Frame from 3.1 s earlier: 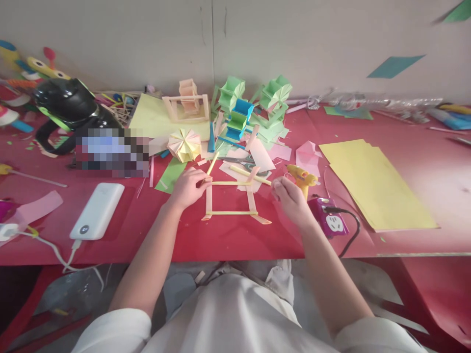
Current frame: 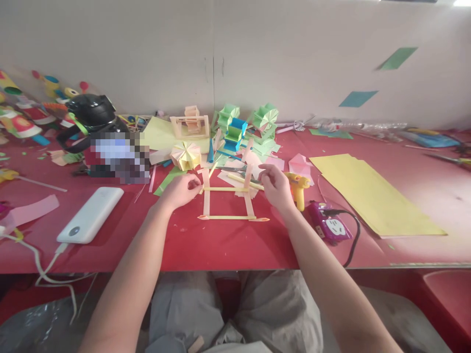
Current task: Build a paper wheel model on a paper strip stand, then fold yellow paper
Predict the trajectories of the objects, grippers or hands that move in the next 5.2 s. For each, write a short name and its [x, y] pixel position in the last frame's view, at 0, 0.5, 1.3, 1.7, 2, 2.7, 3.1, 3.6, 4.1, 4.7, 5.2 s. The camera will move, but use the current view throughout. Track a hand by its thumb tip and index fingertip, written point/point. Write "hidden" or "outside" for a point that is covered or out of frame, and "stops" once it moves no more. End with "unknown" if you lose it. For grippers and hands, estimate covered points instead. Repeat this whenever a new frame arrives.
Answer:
yellow and peach paper wheel: [185, 155] [185, 155] [187, 156] [192, 153] [196, 152] [182, 149] stops
rolled yellow paper stick: [244, 180] [244, 180] [246, 178] [261, 159] [264, 157] [241, 168] [238, 172] [202, 127] [208, 133] [215, 145] [219, 141]
left hand: [202, 186]/[200, 189] [201, 190]/[199, 190] [182, 164]/[178, 158] [188, 156]/[181, 156] [193, 157]/[184, 154] [223, 168]/[225, 151] [225, 172]/[231, 167] [196, 147]/[198, 154] [197, 150]/[200, 154] [200, 155]/[203, 146] [205, 152]/[207, 151]
right hand: [262, 176]/[258, 169] [263, 172]/[258, 169] [258, 184]/[256, 185] [264, 172]/[264, 168] [264, 170]/[266, 169] [254, 174]/[248, 167] [252, 175]/[249, 167] [280, 133]/[274, 130] [272, 144]/[270, 145] [272, 172]/[264, 171] [282, 189]/[273, 188]

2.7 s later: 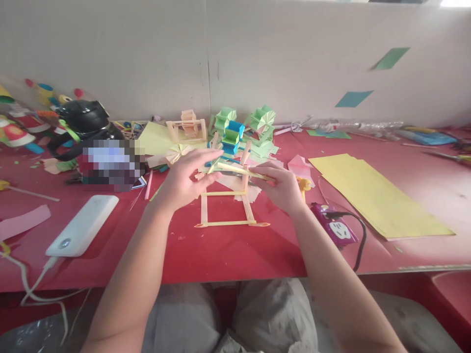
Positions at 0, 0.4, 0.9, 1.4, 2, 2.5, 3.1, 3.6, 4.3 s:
rolled yellow paper stick: [240, 171] [236, 175] [198, 130] [205, 136] [212, 148] [216, 144] [212, 141] [211, 136] [213, 133]
green-handled scissors: [247, 177] [247, 177] [247, 177] [247, 177] [247, 177] [247, 177] [248, 165] [265, 146] [250, 171]
blue and green paper wheel model: [233, 137] [233, 137] [233, 137] [233, 137] [233, 137] [233, 137] [233, 137] [248, 139] [248, 138]
left hand: [221, 172]/[223, 155] [223, 175]/[229, 171] [192, 151]/[194, 158] [194, 153]/[197, 158] [197, 159]/[200, 149] [201, 155]/[204, 154] [196, 155]/[199, 159] [197, 153]/[200, 155] [198, 153]/[202, 165]
right hand: [253, 177]/[247, 170] [251, 178]/[248, 169] [278, 134]/[272, 131] [270, 145]/[268, 146] [272, 174]/[264, 174] [282, 192]/[273, 191] [261, 170]/[262, 172] [261, 155]/[275, 157] [239, 185]/[255, 181]

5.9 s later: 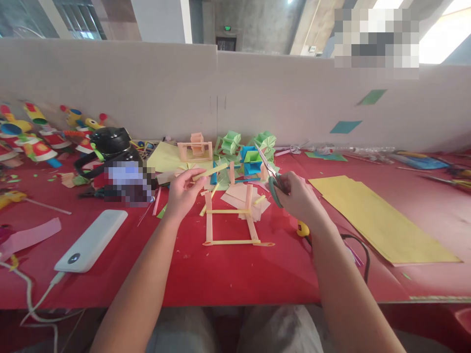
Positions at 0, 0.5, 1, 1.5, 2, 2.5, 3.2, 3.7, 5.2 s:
rolled yellow paper stick: [212, 172] [217, 178] [224, 180] [228, 181] [239, 185] [244, 192] [245, 192] [245, 193] [245, 188]
green-handled scissors: [272, 176] [265, 189] [250, 196] stops
yellow hot glue gun: [302, 226] [302, 226] [300, 215] [299, 208] [300, 196] [278, 209] [274, 211] [275, 211] [297, 217]
left hand: [208, 177]/[206, 171] [209, 180]/[211, 174] [216, 185]/[216, 177] [220, 186]/[219, 180] [231, 193]/[231, 185] [241, 199]/[238, 196] [244, 200]/[240, 197] [244, 200]/[240, 197] [230, 193]/[230, 188]
right hand: [267, 183]/[278, 187] [269, 194]/[276, 198] [253, 186]/[245, 182] [298, 223]/[304, 224] [293, 207]/[293, 207] [266, 216]/[265, 218] [263, 218]/[263, 222] [263, 218]/[264, 221] [289, 189]/[282, 183]

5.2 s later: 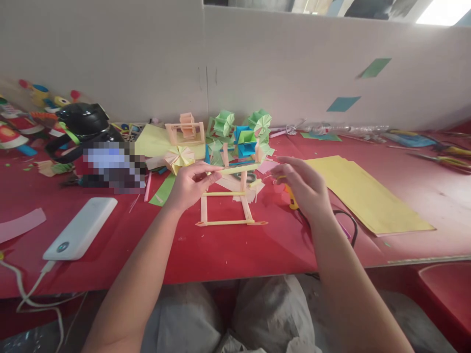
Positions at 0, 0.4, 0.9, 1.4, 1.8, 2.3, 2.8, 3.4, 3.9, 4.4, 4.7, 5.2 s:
yellow and peach paper wheel: [180, 159] [180, 159] [180, 159] [180, 159] [180, 159] [180, 159] [180, 159] [180, 159] [180, 159] [183, 160] [194, 156] [207, 146]
rolled yellow paper stick: [238, 169] [235, 166] [231, 164] [231, 166] [234, 169] [234, 169] [231, 167] [237, 173] [227, 170] [226, 166] [228, 167] [234, 157]
yellow hot glue gun: [291, 196] [291, 189] [291, 182] [294, 180] [269, 184] [264, 185] [274, 178] [289, 183] stops
left hand: [223, 175]/[223, 170] [220, 172]/[221, 171] [221, 171]/[220, 164] [223, 168]/[221, 176] [226, 171]/[225, 178] [227, 171]/[225, 179] [222, 169]/[221, 178] [229, 175]/[224, 183] [216, 169]/[214, 179] [178, 162]/[171, 166] [188, 163]/[178, 156] [206, 156]/[188, 133]
right hand: [285, 168]/[277, 163] [265, 180]/[267, 189] [284, 193]/[294, 195] [280, 187]/[279, 194] [261, 194]/[260, 199] [256, 193]/[256, 196] [265, 186]/[270, 191] [281, 183]/[299, 165] [243, 167]/[241, 166] [242, 167]/[241, 167] [244, 168]/[242, 168] [251, 162]/[248, 163]

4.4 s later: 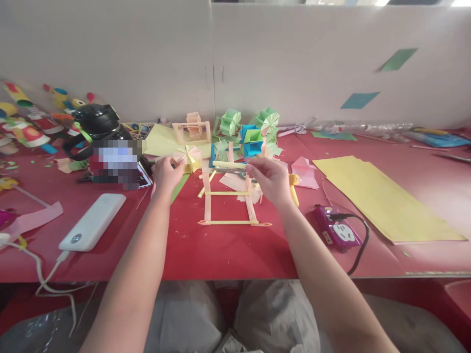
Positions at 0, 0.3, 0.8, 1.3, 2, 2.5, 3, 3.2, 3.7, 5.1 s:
yellow and peach paper wheel: [188, 159] [198, 154] [210, 144] [228, 155] [226, 155] [223, 157] [219, 154] [217, 154] [214, 153] [222, 155]
rolled yellow paper stick: [230, 165] [232, 166] [238, 156] [240, 163] [249, 157] [247, 161] [244, 159] [241, 160] [240, 163] [240, 165]
left hand: [184, 161]/[177, 164] [193, 162]/[183, 155] [210, 154]/[193, 131] [217, 167]/[209, 148] [211, 164]/[205, 142] [213, 167]/[207, 142] [219, 170]/[203, 139] [220, 172]/[201, 140] [219, 170]/[197, 141] [231, 178]/[210, 139]
right hand: [247, 166]/[246, 166] [248, 167]/[247, 167] [255, 161]/[252, 162] [257, 164]/[255, 167] [267, 156]/[265, 165] [265, 160]/[270, 167] [261, 160]/[266, 166] [259, 162]/[265, 167] [256, 171]/[260, 173] [248, 174]/[247, 179]

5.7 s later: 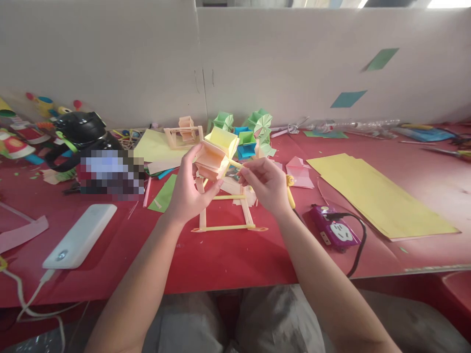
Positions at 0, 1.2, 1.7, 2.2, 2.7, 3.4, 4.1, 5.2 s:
yellow and peach paper wheel: [216, 154] [228, 154] [227, 165] [229, 165] [230, 167] stops
rolled yellow paper stick: [237, 165] [246, 163] [246, 169] hidden hidden hidden hidden hidden
left hand: [226, 184]/[204, 145] [213, 177]/[200, 144] [211, 171]/[210, 162] [213, 174]/[212, 164] [215, 176]/[211, 166] [216, 178]/[216, 172] [217, 174]/[215, 173] [208, 172]/[211, 175]
right hand: [243, 168]/[245, 171] [251, 163]/[254, 166] [249, 168]/[251, 170] [249, 167]/[252, 169] [250, 169]/[251, 170] [249, 172]/[252, 167] [248, 173]/[251, 166] [247, 173]/[248, 171]

